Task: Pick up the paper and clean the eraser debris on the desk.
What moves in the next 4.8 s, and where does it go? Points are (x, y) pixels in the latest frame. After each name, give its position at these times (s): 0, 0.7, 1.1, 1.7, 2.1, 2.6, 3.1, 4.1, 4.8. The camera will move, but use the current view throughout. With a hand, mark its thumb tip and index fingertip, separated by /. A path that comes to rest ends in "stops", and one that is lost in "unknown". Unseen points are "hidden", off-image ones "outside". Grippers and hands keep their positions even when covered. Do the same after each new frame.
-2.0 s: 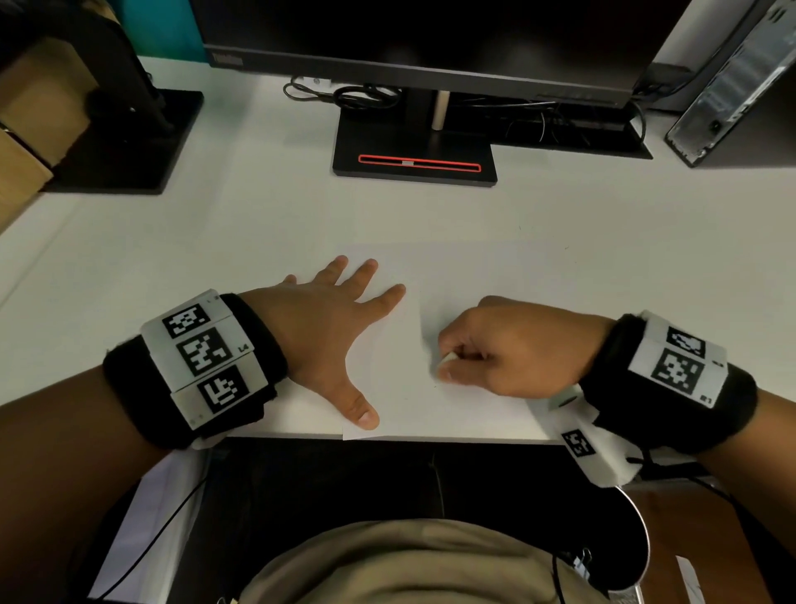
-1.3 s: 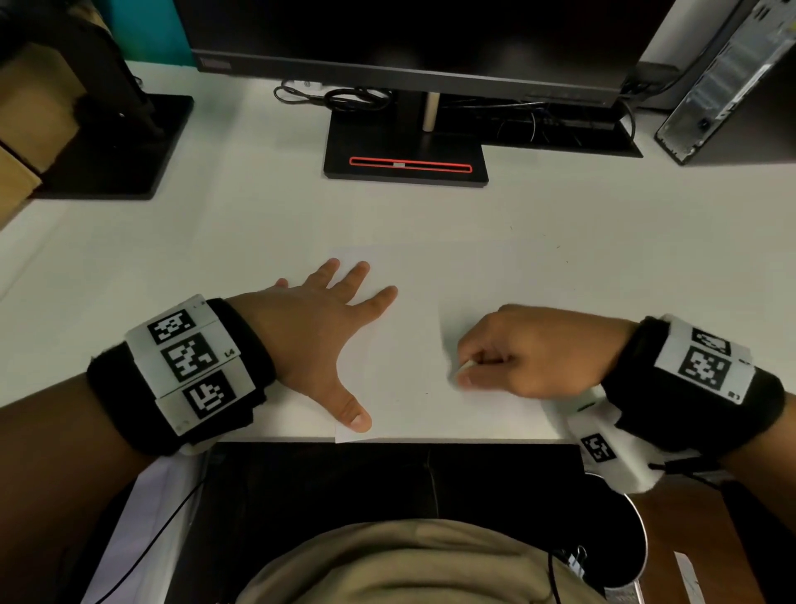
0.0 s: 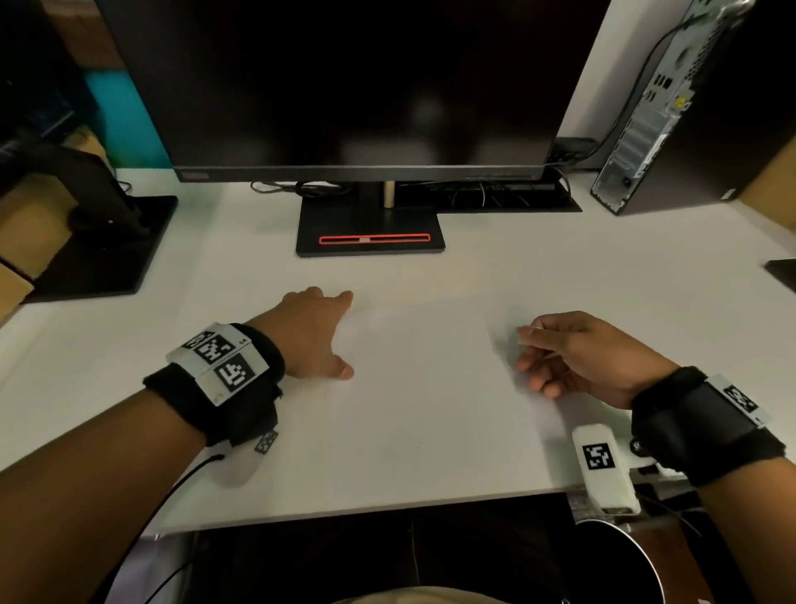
white sheet of paper: (429, 380) (484, 247) (493, 239) (491, 244) (493, 239) (399, 237) (173, 299) (165, 313) (165, 313)
small white eraser: (521, 333) (620, 243) (620, 258) (628, 255) (628, 247) (524, 225) (396, 263) (184, 325) (184, 325)
left hand: (356, 371)/(349, 293) (385, 219)/(377, 182) (401, 232)/(389, 183) (391, 221)/(369, 175) (381, 214)/(364, 166) (283, 224)/(272, 198) (71, 338)/(56, 324) unknown
right hand: (519, 331)/(531, 354) (620, 244)/(602, 259) (613, 261)/(603, 262) (625, 258)/(612, 259) (627, 253)/(613, 248) (516, 223)/(516, 235) (191, 296)/(195, 293) unknown

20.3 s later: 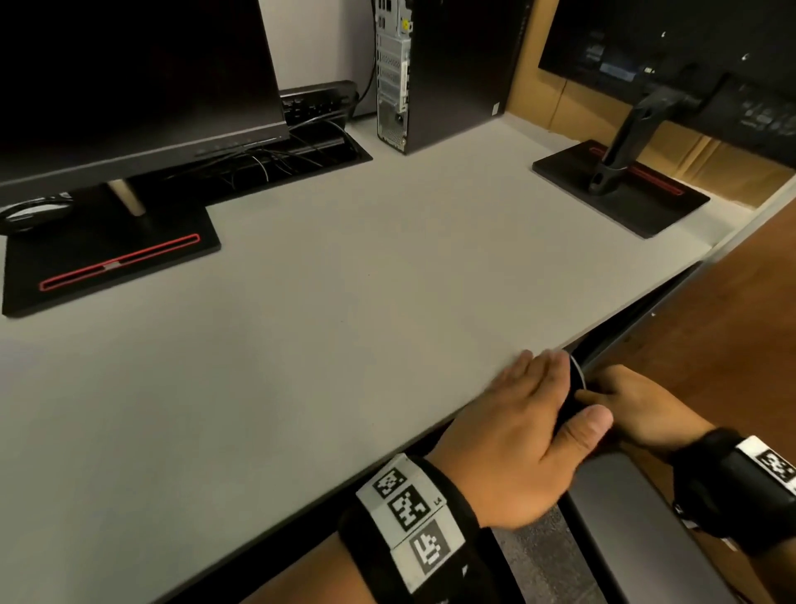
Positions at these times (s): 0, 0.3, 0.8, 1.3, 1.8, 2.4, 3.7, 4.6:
black waste bin with silver rim: (570, 389) (525, 422) (551, 396) (526, 421) (523, 422) (534, 422) (560, 392) (522, 416)
left hand: (598, 414)/(551, 347) (477, 422)/(387, 363) (574, 413)/(516, 346) (500, 312)/(465, 272) (521, 349)/(485, 302) (545, 374)/(507, 319) (602, 417)/(526, 337) (541, 477)/(556, 435)
right hand: (572, 395)/(585, 426) (577, 400)/(585, 429) (570, 399)/(581, 428) (574, 395)/(579, 424) (579, 396)/(589, 424) (588, 397)/(592, 428) (570, 396)/(573, 426) (575, 397)/(572, 422)

